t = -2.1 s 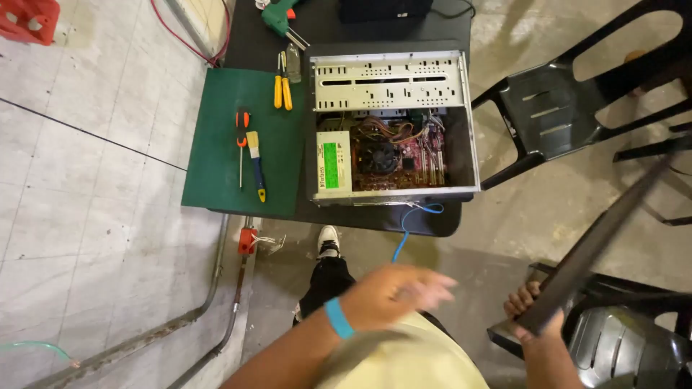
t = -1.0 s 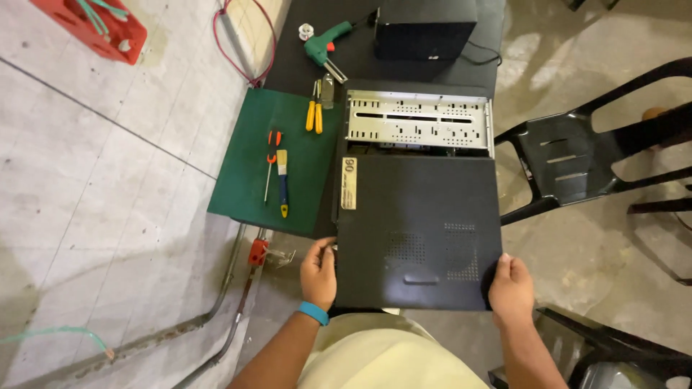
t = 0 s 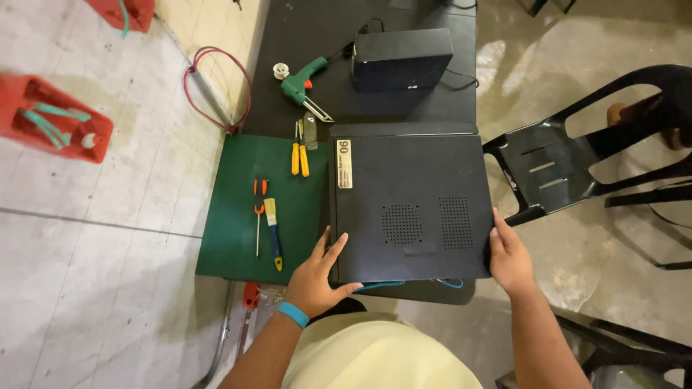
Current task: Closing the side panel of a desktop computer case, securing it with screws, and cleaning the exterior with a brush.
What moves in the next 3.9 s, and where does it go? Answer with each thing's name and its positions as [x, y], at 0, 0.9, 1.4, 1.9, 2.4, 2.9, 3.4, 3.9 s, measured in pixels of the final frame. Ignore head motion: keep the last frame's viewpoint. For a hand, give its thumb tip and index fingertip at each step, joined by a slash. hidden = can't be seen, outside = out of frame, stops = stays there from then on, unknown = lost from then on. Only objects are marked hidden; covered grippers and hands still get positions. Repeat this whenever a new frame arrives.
black vented side panel: [411, 207] [412, 205] [410, 195] [406, 192] [412, 195] [413, 199] [416, 196] [407, 197]
left hand: [359, 286]/[345, 233] [347, 214]/[329, 177] [354, 139]/[340, 120] [349, 136]/[339, 121] [346, 153]/[331, 145] [339, 158]/[327, 150] [337, 166]/[328, 164] [313, 265]/[315, 267]
right hand: [498, 232]/[495, 210] [488, 202]/[488, 189] [510, 227]/[500, 220] [496, 227]/[486, 233] [485, 194]/[485, 188] [476, 178]/[482, 158] [486, 172]/[476, 153] [502, 277]/[503, 258]

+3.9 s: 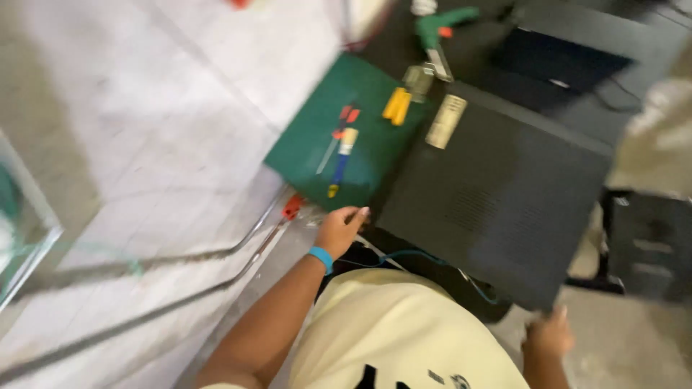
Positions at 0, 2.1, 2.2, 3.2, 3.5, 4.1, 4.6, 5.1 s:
orange and black screwdriver: [338, 134] [338, 134] [338, 134] [347, 132] [368, 102] [422, 330] [433, 360] [429, 350]
left hand: [365, 210]/[365, 213] [404, 173]/[402, 180] [410, 186]/[413, 187] [301, 233]/[302, 230] [319, 207]/[324, 206] [404, 239]/[411, 236] [431, 283]/[435, 280] [422, 277]/[424, 272]
right hand: [534, 325]/[547, 309] [528, 317]/[505, 314] [510, 300]/[493, 293] [351, 120]/[347, 119] [371, 117]/[380, 109] [420, 353]/[424, 341] [430, 386]/[439, 371] [427, 375]/[433, 362]

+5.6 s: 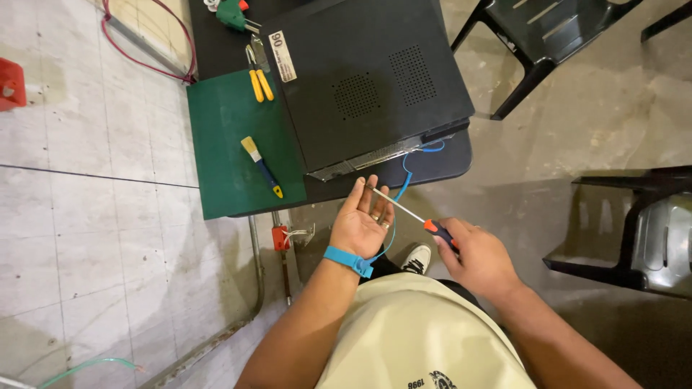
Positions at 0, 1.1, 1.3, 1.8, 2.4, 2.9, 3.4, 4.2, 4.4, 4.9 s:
black vented side panel: [368, 81] [368, 81] [368, 81] [368, 81] [368, 81] [368, 81] [368, 81] [368, 93] [370, 95] [372, 101]
orange and black screwdriver: [429, 226] [398, 224] [392, 224] [386, 223] [370, 227] [364, 229] [365, 230] [349, 237] [354, 238] [356, 240]
desktop computer case: [368, 85] [368, 85] [368, 85] [368, 85] [368, 85] [368, 85] [368, 85] [368, 98] [370, 100] [373, 106]
small metal screw: [370, 186] [358, 171] [354, 170] [349, 169] [330, 174] [331, 173] [332, 173] [327, 175] [330, 179] [333, 181]
left hand: [360, 181]/[363, 180] [357, 170]/[363, 167] [352, 170]/[359, 165] [347, 170]/[353, 165] [328, 174]/[335, 171] [326, 170]/[333, 172] [284, 121]/[278, 113] [285, 46]/[271, 28] [284, 49]/[269, 25] [284, 45]/[264, 27]
right hand: [435, 242]/[439, 229] [407, 230]/[398, 236] [401, 232]/[390, 235] [397, 234]/[388, 239] [379, 235]/[370, 242] [372, 237]/[364, 246] [368, 247]/[368, 243] [357, 253]/[356, 262] [360, 256]/[363, 263] [369, 250]/[355, 262]

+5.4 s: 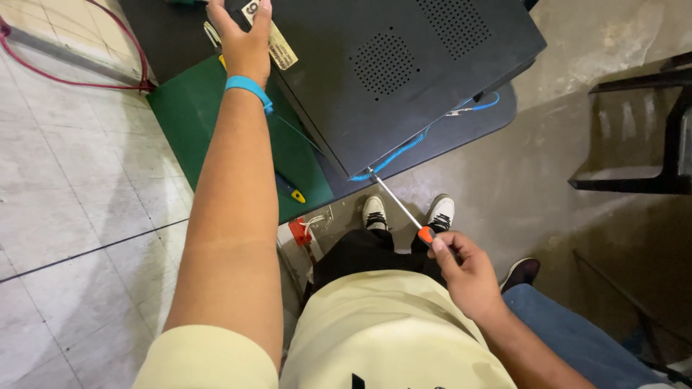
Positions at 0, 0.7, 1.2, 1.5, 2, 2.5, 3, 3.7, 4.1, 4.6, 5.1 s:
black vented side panel: [391, 54] [395, 57] [397, 52] [403, 50] [403, 52] [403, 50] [407, 51] [398, 62] [397, 69] [398, 65] [399, 56]
orange and black screwdriver: [425, 233] [426, 236] [430, 229] [427, 226] [427, 227] [434, 229] [438, 227] [425, 230] [425, 230] [421, 235] [417, 240]
small metal screw: [370, 171] [373, 169] [377, 166] [378, 168] [375, 167] [387, 167] [391, 165] [379, 168] stops
left hand: [260, 5]/outside [263, 3]/outside [371, 122]/[372, 102] [370, 173]/[386, 166] [371, 162]/[383, 150] [374, 168]/[384, 145] [371, 168]/[368, 135] [372, 168]/[372, 138] stops
right hand: [438, 240]/[428, 250] [423, 248]/[429, 249] [428, 241]/[435, 242] [429, 238]/[428, 231] [428, 241]/[427, 235] [436, 242]/[435, 235] [440, 238]/[439, 228] [428, 241]/[426, 231] [426, 240]/[424, 234] [431, 245]/[424, 256] [428, 241]/[419, 255]

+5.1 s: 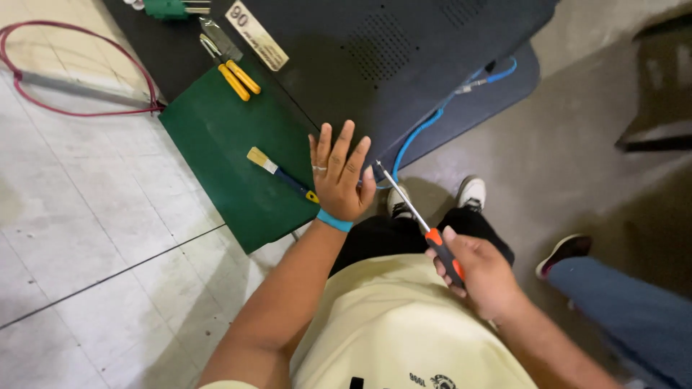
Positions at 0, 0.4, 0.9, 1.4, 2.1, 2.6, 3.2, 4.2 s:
black vented side panel: [384, 45] [381, 39] [381, 35] [375, 33] stops
right hand: [444, 237]/[436, 253] [448, 230]/[440, 261] [430, 248]/[446, 251] [439, 243]/[449, 252] [440, 241]/[429, 260] [427, 248]/[437, 249] [445, 242]/[439, 256] [441, 235]/[424, 256]

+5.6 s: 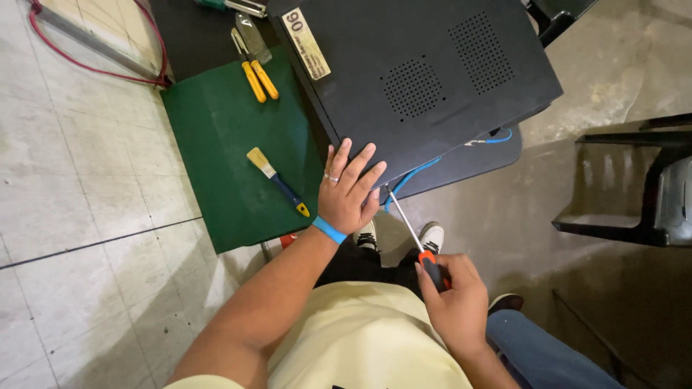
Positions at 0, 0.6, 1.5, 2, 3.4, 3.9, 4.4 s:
black vented side panel: [417, 73] [418, 74] [414, 71] [415, 71] [427, 53] stops
orange and black screwdriver: [426, 257] [420, 265] [425, 260] [417, 261] [495, 184] [414, 222] [379, 260]
left hand: [376, 187]/[385, 164] [375, 187]/[384, 164] [374, 186]/[384, 162] [374, 185]/[383, 162] [465, 213]/[452, 198] [420, 209]/[435, 217] [380, 247]/[398, 256]
right hand: [419, 269]/[424, 266] [432, 264]/[406, 277] [438, 264]/[416, 277] [431, 261]/[412, 276] [485, 182]/[484, 175] [483, 164]/[488, 138] [470, 146]/[471, 144]

